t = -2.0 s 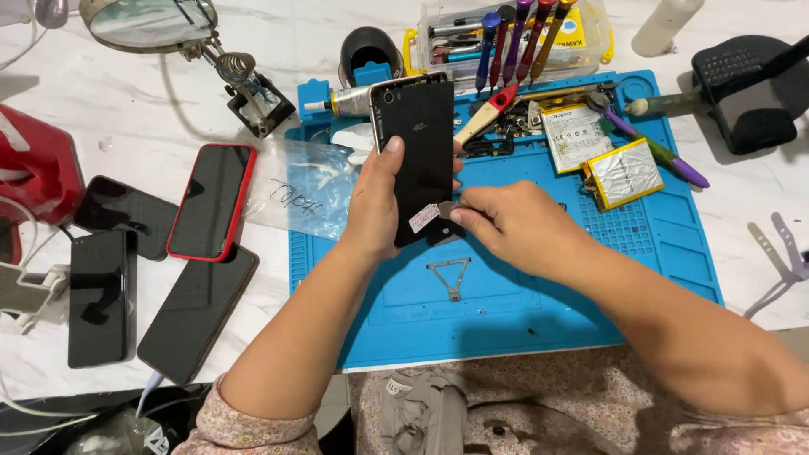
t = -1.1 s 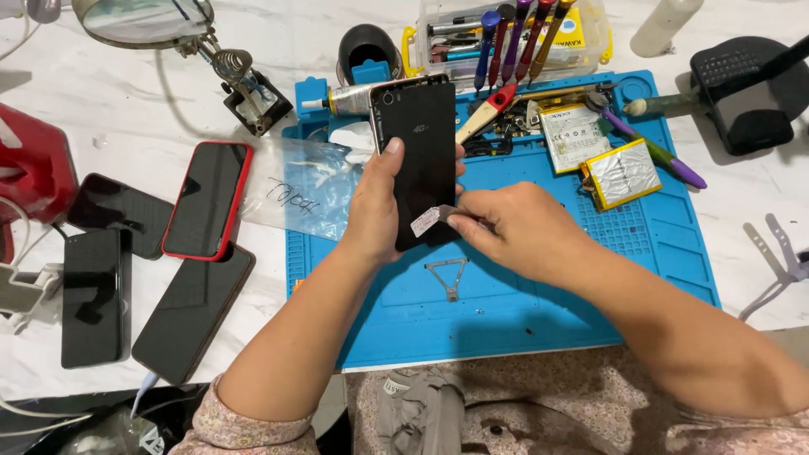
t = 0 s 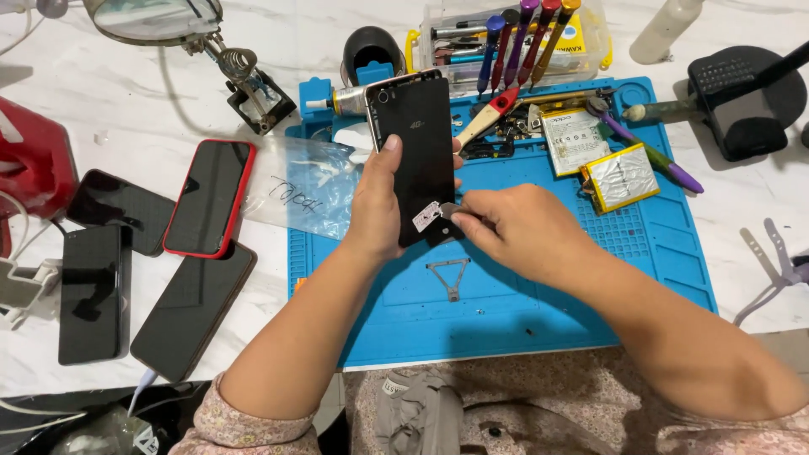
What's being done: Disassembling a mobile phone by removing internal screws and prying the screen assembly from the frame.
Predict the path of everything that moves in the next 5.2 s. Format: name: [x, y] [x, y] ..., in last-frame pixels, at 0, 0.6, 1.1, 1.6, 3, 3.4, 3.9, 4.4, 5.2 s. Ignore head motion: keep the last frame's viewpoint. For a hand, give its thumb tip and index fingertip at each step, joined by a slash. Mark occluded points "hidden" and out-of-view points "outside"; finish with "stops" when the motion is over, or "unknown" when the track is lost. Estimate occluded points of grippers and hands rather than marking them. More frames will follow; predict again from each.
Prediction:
black phone body: [413, 157] [419, 160] [424, 162] [438, 170] [435, 173] [437, 178] [441, 163] stops
flat metal pry tool: [450, 210] [448, 213] [455, 206] [450, 216] [449, 220] [450, 222] [450, 219] [457, 214] [449, 226]
left hand: [397, 141]/[440, 138] [402, 138]/[449, 138] [406, 143]/[450, 142] [427, 151]/[453, 142] [419, 152]/[464, 158] [427, 154]/[459, 152] [432, 153]/[455, 131] [419, 148]/[450, 133] [419, 148]/[456, 138]
right hand: [463, 215]/[473, 230] [456, 215]/[470, 236] [465, 209]/[479, 228] [454, 218]/[464, 227] [458, 229]/[468, 230] [457, 229]/[467, 230] [453, 222]/[468, 231] [467, 215]/[481, 226] [454, 230]/[468, 246]

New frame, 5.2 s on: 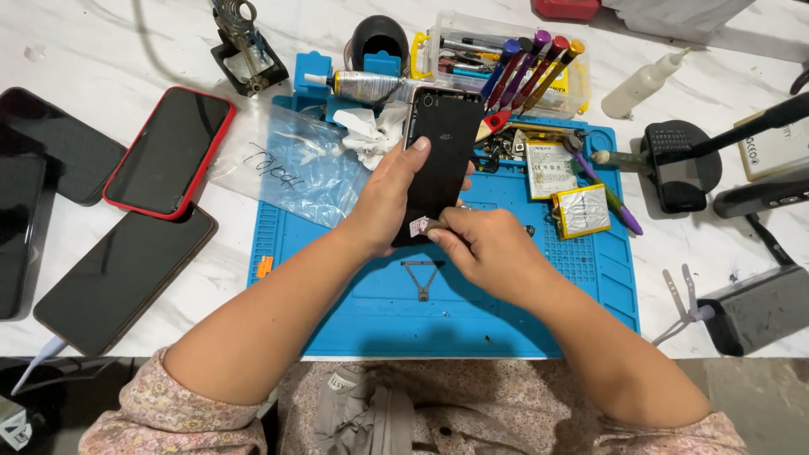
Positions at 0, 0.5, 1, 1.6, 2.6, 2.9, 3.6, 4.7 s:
black phone body: [437, 161] [431, 157] [442, 163] [428, 155] [409, 144] stops
flat metal pry tool: [431, 225] [439, 219] [424, 230] [448, 205] [452, 198] [449, 205] [452, 206] hidden
left hand: [425, 142]/[458, 140] [422, 138]/[454, 133] [437, 146]/[463, 147] [416, 131]/[446, 130] [388, 110]/[449, 131] [393, 115]/[447, 133] [396, 115]/[444, 131] [393, 110]/[439, 127]
right hand: [436, 230]/[445, 247] [444, 221]/[457, 240] [430, 234]/[438, 248] [456, 210]/[468, 231] [455, 200]/[449, 187] [455, 213]/[445, 200] [454, 208]/[448, 204] [473, 232]/[447, 230]

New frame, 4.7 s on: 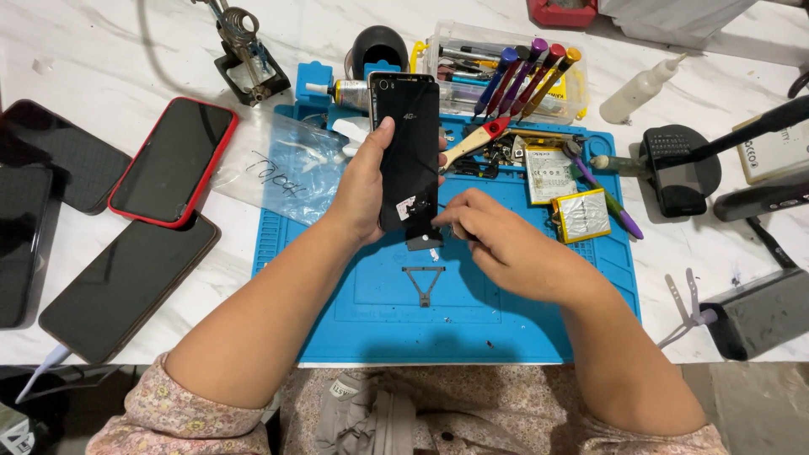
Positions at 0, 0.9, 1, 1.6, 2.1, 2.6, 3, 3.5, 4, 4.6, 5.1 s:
black phone body: [407, 152] [431, 169] [432, 171] [440, 177] [431, 171] [432, 171] [443, 180] [454, 187] [462, 189] [440, 171] [421, 161]
flat metal pry tool: hidden [434, 221] [435, 223] [436, 230] [438, 224] [434, 226] [432, 237] [431, 244] [432, 250] [441, 236] [438, 225]
left hand: [393, 119]/[438, 135] [420, 147]/[444, 152] [422, 150]/[446, 154] [430, 158]/[452, 164] [424, 147]/[448, 148] [420, 149]/[448, 155] [432, 161]/[459, 165] [445, 174]/[469, 181] [459, 184]/[481, 180] [432, 148]/[460, 148] [404, 142]/[441, 147]
right hand: [473, 239]/[447, 237] [446, 218]/[456, 230] [445, 221]/[458, 232] [441, 226]/[449, 234] [446, 218]/[459, 233] [438, 223]/[454, 234] [437, 235]/[452, 248] [436, 244]/[450, 252] [437, 247]/[443, 247] [437, 235]/[451, 240] [437, 229]/[454, 240]

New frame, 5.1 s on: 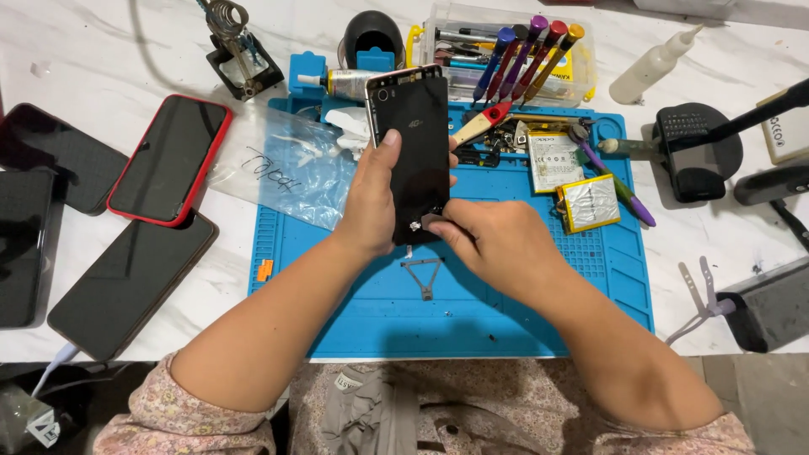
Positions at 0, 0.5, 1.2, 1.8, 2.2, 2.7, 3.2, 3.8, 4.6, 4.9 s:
black phone body: [413, 154] [415, 157] [397, 141] [401, 143] [394, 134] [385, 128] [414, 153] [416, 150] [463, 172] [462, 166]
flat metal pry tool: [430, 221] [424, 229] [457, 208] hidden hidden hidden [495, 242] stops
left hand: [394, 135]/[434, 138] [394, 134]/[446, 140] [380, 122]/[426, 120] [377, 118]/[436, 119] [370, 111]/[428, 109] [366, 113]/[419, 108] [365, 119]/[444, 121] [368, 123]/[450, 123] [474, 209]/[475, 137] [470, 197]/[472, 133]
right hand: [433, 224]/[452, 234] [430, 233]/[446, 248] [463, 205]/[458, 216] [441, 265]/[439, 244] [465, 247]/[470, 246] [471, 241]/[475, 237] [418, 234]/[423, 203] [422, 226]/[425, 200] [485, 194]/[517, 121] [484, 186]/[509, 119]

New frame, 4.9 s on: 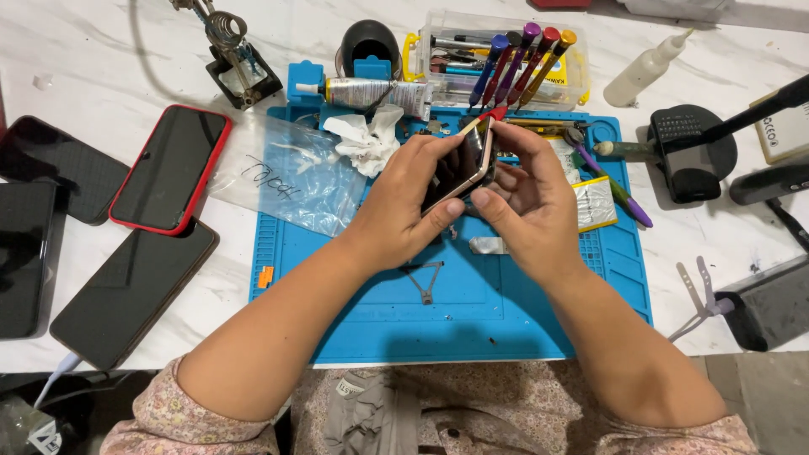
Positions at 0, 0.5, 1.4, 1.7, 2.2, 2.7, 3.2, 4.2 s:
black phone body: [455, 171] [467, 181] [432, 153] [412, 160] [406, 154] [418, 155] [447, 175] [455, 173]
small SIM card tray: [453, 231] [453, 231] [453, 231] [453, 231] [445, 224] [467, 182] [498, 164] [509, 164]
left hand: [463, 201]/[464, 138] [444, 205]/[478, 157] [431, 158]/[424, 128] [405, 130]/[421, 123] [398, 121]/[415, 122] [433, 155]/[421, 121] [460, 191]/[444, 148] [467, 198]/[448, 155]
right hand: [477, 190]/[500, 124] [469, 196]/[500, 132] [490, 159]/[498, 132] [447, 242]/[452, 229] [448, 230]/[452, 214] [470, 187]/[474, 179] [504, 160]/[506, 166] [525, 156]/[532, 163]

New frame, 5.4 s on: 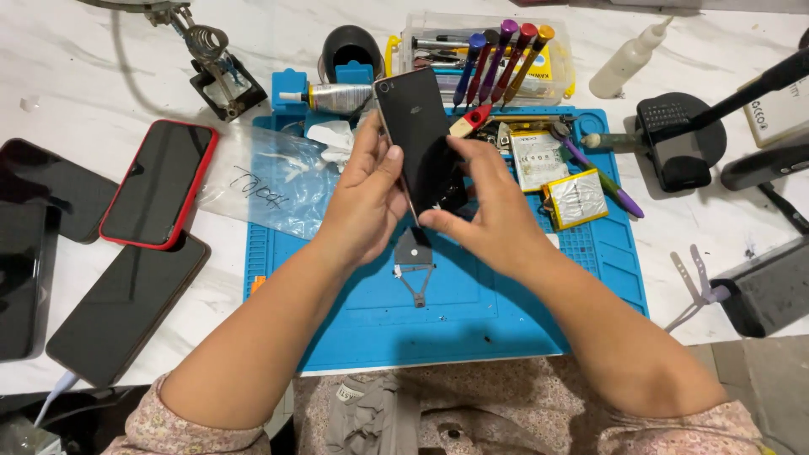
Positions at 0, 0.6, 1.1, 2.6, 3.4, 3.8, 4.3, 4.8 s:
black phone body: [420, 143] [404, 166] [430, 211] [420, 271] stops
black screen assembly: hidden [446, 135] [579, 77] [365, 107] [363, 115] [390, 129] [447, 215] [463, 198]
yellow-edged silver battery: [575, 198] [575, 198] hidden [552, 202] [435, 275] stops
silver precision screwdriver: [473, 215] [473, 215] [473, 215] [473, 215] [444, 234] [431, 242] hidden hidden
left hand: [396, 148]/[394, 103] [396, 166]/[375, 94] [424, 192]/[414, 160] [349, 117]/[359, 108] [348, 119]/[360, 117] [384, 136]/[386, 125] [438, 220]/[431, 205] [406, 151]/[401, 153]
right hand: [419, 214]/[451, 137] [469, 203]/[455, 147] [564, 146]/[580, 76] [566, 202]/[570, 182] [445, 261]/[446, 220] [453, 235]/[469, 194] [518, 288]/[463, 234] [514, 227]/[466, 208]

